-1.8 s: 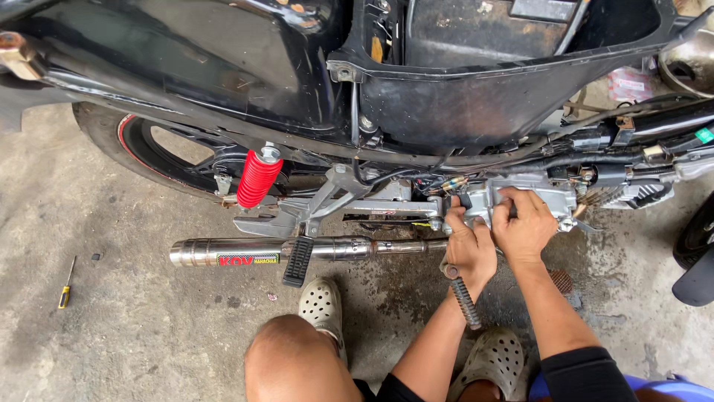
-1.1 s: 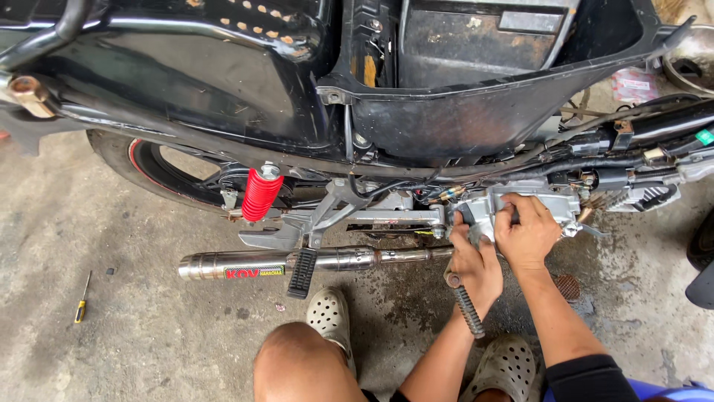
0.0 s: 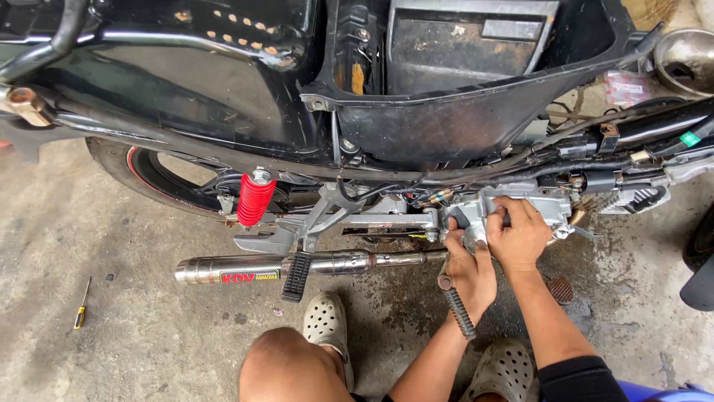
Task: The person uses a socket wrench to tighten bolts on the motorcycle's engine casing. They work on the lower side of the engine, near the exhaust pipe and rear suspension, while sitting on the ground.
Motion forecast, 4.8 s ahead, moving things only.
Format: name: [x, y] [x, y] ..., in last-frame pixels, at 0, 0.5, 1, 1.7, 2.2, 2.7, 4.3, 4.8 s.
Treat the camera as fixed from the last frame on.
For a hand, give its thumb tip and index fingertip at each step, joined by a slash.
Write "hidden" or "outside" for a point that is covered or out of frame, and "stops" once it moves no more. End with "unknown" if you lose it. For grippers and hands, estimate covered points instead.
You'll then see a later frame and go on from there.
small dark sandpaper scrap: [505, 219] [505, 219] [506, 220] [504, 218] [504, 217] [507, 219] [613, 266] hidden
right hand: [501, 207]/[495, 204] [503, 210]/[495, 206] [502, 210]/[495, 206] [501, 209]/[493, 204] [501, 207]/[494, 203] [500, 211]/[495, 206] [577, 276]/[571, 261] unknown

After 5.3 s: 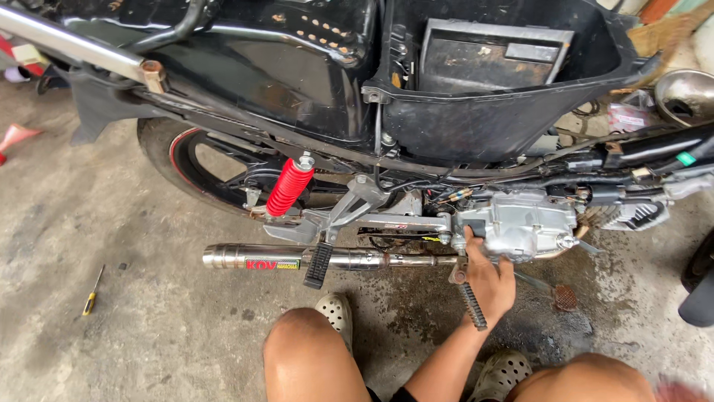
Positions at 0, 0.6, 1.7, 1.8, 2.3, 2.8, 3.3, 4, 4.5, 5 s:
dark grey sandpaper piece: [474, 228] [478, 232] [498, 242] [501, 244] [520, 242] [527, 243] [524, 242] [524, 240] [516, 227] [501, 221]
left hand: [500, 253]/[477, 234] [501, 252]/[466, 228] [500, 257]/[489, 236] [501, 257]/[494, 237] [496, 249]/[465, 232] [498, 237]/[456, 222] [499, 241]/[469, 223] [501, 249]/[474, 222] [511, 261]/[470, 228] [512, 276]/[485, 238]

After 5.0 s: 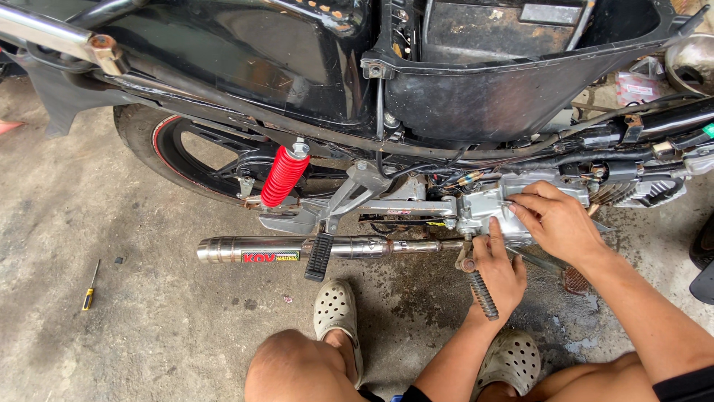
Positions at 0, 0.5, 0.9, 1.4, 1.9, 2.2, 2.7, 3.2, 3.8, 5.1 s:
dark grey sandpaper piece: [509, 201] [488, 207] [493, 201] [492, 208] [497, 213] [496, 213] [497, 223] [487, 218] [486, 208] [485, 202]
left hand: [521, 258]/[491, 219] [507, 248]/[468, 211] [517, 254]/[488, 204] [524, 239]/[485, 209] [528, 244]/[496, 213] [510, 236]/[486, 208] [489, 229]/[496, 225] [490, 229]/[487, 228] [506, 245]/[471, 210] [511, 253]/[478, 203]
right hand: [514, 210]/[512, 198] [509, 220]/[495, 211] [510, 225]/[500, 211] [516, 218]/[508, 201] [519, 229]/[510, 208] [518, 229]/[507, 210] [513, 222]/[502, 214] [502, 220]/[494, 212] [493, 222]/[486, 220] [493, 216]/[495, 216]

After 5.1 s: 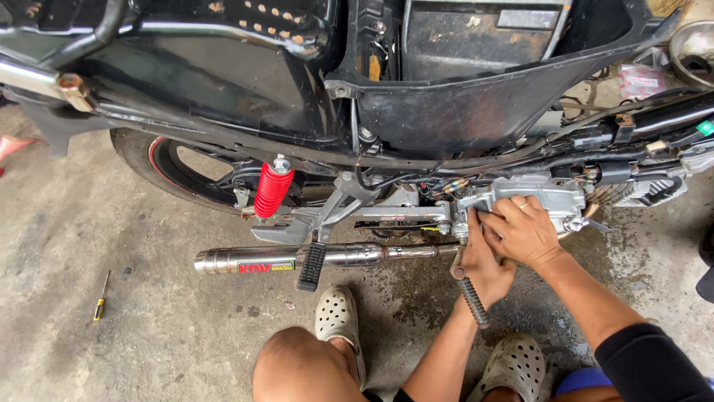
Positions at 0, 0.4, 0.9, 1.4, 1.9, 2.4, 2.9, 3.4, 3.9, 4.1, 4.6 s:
left hand: [504, 259]/[470, 209] [500, 258]/[472, 206] [504, 261]/[474, 208] [500, 253]/[466, 209] [499, 253]/[470, 208] [495, 257]/[469, 212] [497, 246]/[471, 203] [512, 248]/[473, 210] [496, 256]/[471, 208] [496, 256]/[469, 209] [502, 259]/[473, 213]
right hand: [487, 221]/[488, 222] [492, 214]/[493, 209] [505, 207]/[511, 196] [510, 207]/[511, 199] [504, 207]/[509, 199] [511, 209]/[507, 200] stops

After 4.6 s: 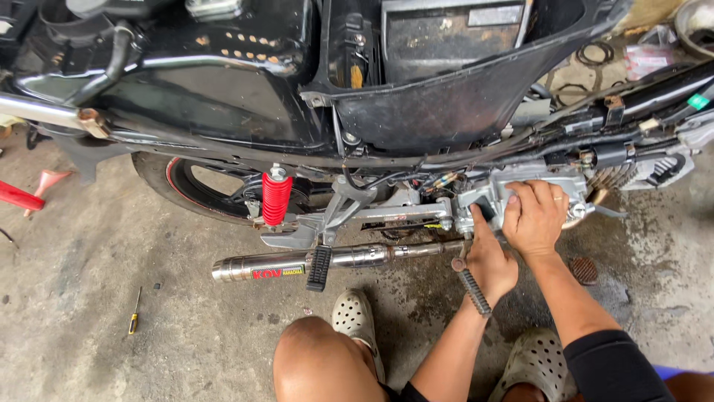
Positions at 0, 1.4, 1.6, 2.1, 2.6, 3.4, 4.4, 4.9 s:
dark grey sandpaper piece: [483, 209] [473, 200] [473, 204] [478, 211] [470, 202] [491, 225] [501, 235] [503, 214]
left hand: [503, 247]/[471, 204] [497, 235]/[461, 200] [496, 239]/[462, 202] [498, 239]/[466, 202] [492, 237]/[462, 200] [493, 235]/[484, 212] [513, 246]/[477, 215] [512, 237]/[471, 206]
right hand: [511, 197]/[507, 188] [515, 198]/[510, 187] [513, 198]/[509, 187] [511, 197]/[508, 188] [510, 197]/[508, 189] [509, 198]/[504, 189] [501, 238]/[487, 228] [515, 214]/[503, 205]

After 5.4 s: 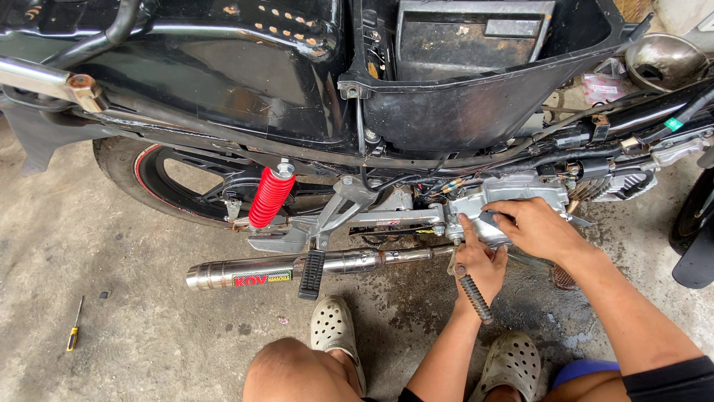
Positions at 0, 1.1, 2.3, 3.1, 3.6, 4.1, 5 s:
dark grey sandpaper piece: [489, 218] [467, 217] [486, 190] [488, 189] [487, 196] [490, 195] [493, 190]
kick-start lever with ribbed grip: [474, 297] [459, 248] [454, 249] stops
left hand: [503, 251]/[462, 219] [452, 269]/[451, 242] [450, 273]/[450, 253] [451, 271]/[452, 250] [453, 273]/[453, 252] [454, 270]/[453, 262] [456, 279]/[454, 261]
right hand: [498, 217]/[486, 209] [468, 219]/[469, 212] [465, 204]/[474, 205] [465, 201]/[476, 206] [465, 205]/[477, 208] [467, 208]/[479, 205] [466, 204]/[478, 201]

